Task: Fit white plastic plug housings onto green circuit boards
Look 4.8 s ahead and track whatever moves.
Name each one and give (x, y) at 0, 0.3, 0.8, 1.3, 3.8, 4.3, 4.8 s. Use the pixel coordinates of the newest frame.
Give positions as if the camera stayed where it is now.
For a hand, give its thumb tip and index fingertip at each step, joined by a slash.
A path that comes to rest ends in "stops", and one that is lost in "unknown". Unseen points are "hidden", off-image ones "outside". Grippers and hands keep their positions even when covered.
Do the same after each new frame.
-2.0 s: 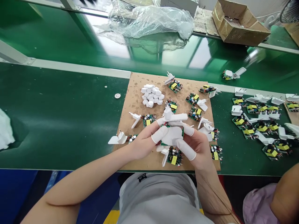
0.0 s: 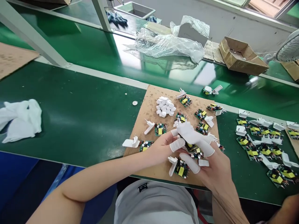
green circuit board with white plug: (189, 141) (183, 139) (183, 147) (177, 139) (185, 154) (186, 156) (188, 157)
left hand: (186, 140)/(192, 135) (178, 131)/(187, 131) (176, 133)/(192, 142) (169, 131)/(183, 135) unknown
right hand: (187, 156)/(192, 135) (194, 115)/(186, 109) (168, 118)/(163, 116) (170, 119)/(169, 119) (180, 167)/(189, 148) (179, 168)/(188, 150) (179, 164)/(189, 152)

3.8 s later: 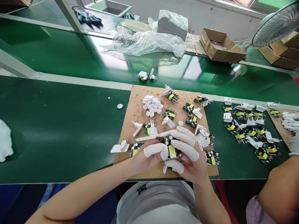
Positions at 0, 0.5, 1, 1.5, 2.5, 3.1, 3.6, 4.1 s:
green circuit board with white plug: (170, 149) (170, 150) (172, 151) (176, 154) (175, 157) (173, 156) (172, 154) (171, 153)
small white pad: (164, 152) (164, 153) (170, 152) (173, 156) (170, 159) (169, 160) (167, 158) (165, 154)
right hand: (167, 163)/(171, 143) (166, 164)/(171, 145) (166, 161)/(173, 146) (173, 162)/(175, 152) (167, 173)/(175, 150) (167, 171)/(166, 151) (165, 169)/(165, 155) (165, 164)/(167, 144)

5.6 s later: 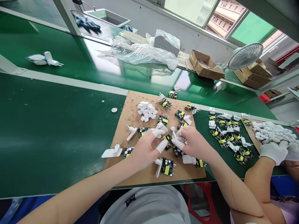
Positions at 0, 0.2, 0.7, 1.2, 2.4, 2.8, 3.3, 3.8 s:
green circuit board with white plug: (170, 140) (164, 145) (164, 140) (166, 140) (164, 140) (165, 141) stops
left hand: (167, 141)/(165, 134) (171, 151)/(169, 141) (163, 130)/(169, 133) (164, 135)/(169, 137) (167, 141)/(168, 141) (170, 145)/(171, 135) (167, 144)/(166, 141) (164, 139)/(165, 140)
right hand: (173, 141)/(178, 142) (166, 137)/(175, 140) (175, 130)/(175, 131) (168, 144)/(169, 139) (164, 145)/(164, 136) (167, 144)/(165, 138) (168, 142)/(163, 138) (167, 143)/(161, 137)

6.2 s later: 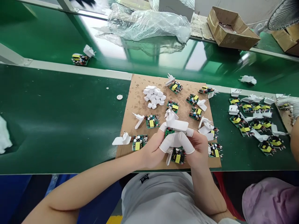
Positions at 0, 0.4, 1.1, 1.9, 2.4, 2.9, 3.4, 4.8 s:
green circuit board with white plug: (174, 135) (171, 134) (178, 134) (182, 136) (182, 137) (179, 134) (178, 134) (178, 143)
small white pad: (177, 138) (173, 139) (179, 137) (182, 139) (183, 140) (179, 137) (178, 137) hidden
left hand: (172, 134)/(177, 122) (172, 135)/(173, 129) (178, 136)/(184, 128) (180, 138)/(184, 128) (181, 144)/(188, 131) (180, 138)/(182, 123) (180, 135)/(181, 125) (174, 136)/(182, 133)
right hand: (173, 136)/(169, 131) (178, 136)/(165, 137) (180, 134)/(171, 131) (182, 147)/(177, 135) (181, 141)/(177, 132) (183, 134)/(173, 132) (184, 136)/(173, 131) (170, 104)/(164, 100)

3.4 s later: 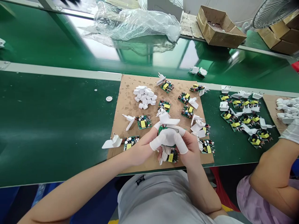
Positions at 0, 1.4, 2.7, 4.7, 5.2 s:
green circuit board with white plug: (168, 133) (167, 142) (159, 126) (166, 147) (165, 149)
small white pad: hidden hidden (182, 125) (161, 149) (161, 148)
left hand: (168, 134)/(172, 124) (162, 135)/(172, 132) (152, 123)/(161, 118) (163, 138)/(164, 140) (162, 150)/(166, 146)
right hand: (173, 135)/(163, 130) (160, 104)/(154, 99) (183, 130)/(180, 120) (162, 159)/(169, 137) (161, 162)/(162, 148)

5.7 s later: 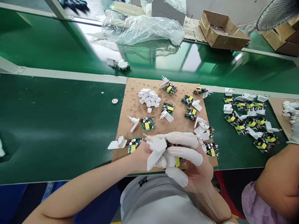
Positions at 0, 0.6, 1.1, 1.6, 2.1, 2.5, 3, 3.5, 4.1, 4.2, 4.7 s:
green circuit board with white plug: (172, 157) hidden hidden hidden hidden hidden (186, 69) (159, 71) stops
green circuit board with white plug: (167, 108) (167, 108) (167, 108) (167, 108) (167, 108) (167, 108) (167, 108) (166, 109) (164, 132) (167, 133) (158, 131)
small white pad: (169, 159) (166, 147) (168, 154) (169, 156) (170, 154) (164, 149) hidden hidden hidden hidden hidden
left hand: (166, 144)/(165, 144) (170, 151)/(180, 134) (167, 144)/(175, 139) (167, 148)/(173, 143) (168, 149)/(178, 145) (169, 156)/(181, 138) (164, 135)/(174, 117) (175, 145)/(181, 146) (170, 138)/(160, 109) (176, 141)/(174, 122) (159, 130)/(169, 124)
right hand: (170, 166)/(170, 149) (166, 158)/(170, 138) (167, 161)/(164, 145) (162, 165)/(172, 143) (167, 166)/(171, 141) (161, 161)/(161, 141) (182, 73)/(181, 75) (176, 107)/(164, 105) (171, 125)/(166, 125) (172, 124)/(167, 121) (153, 112)/(152, 113)

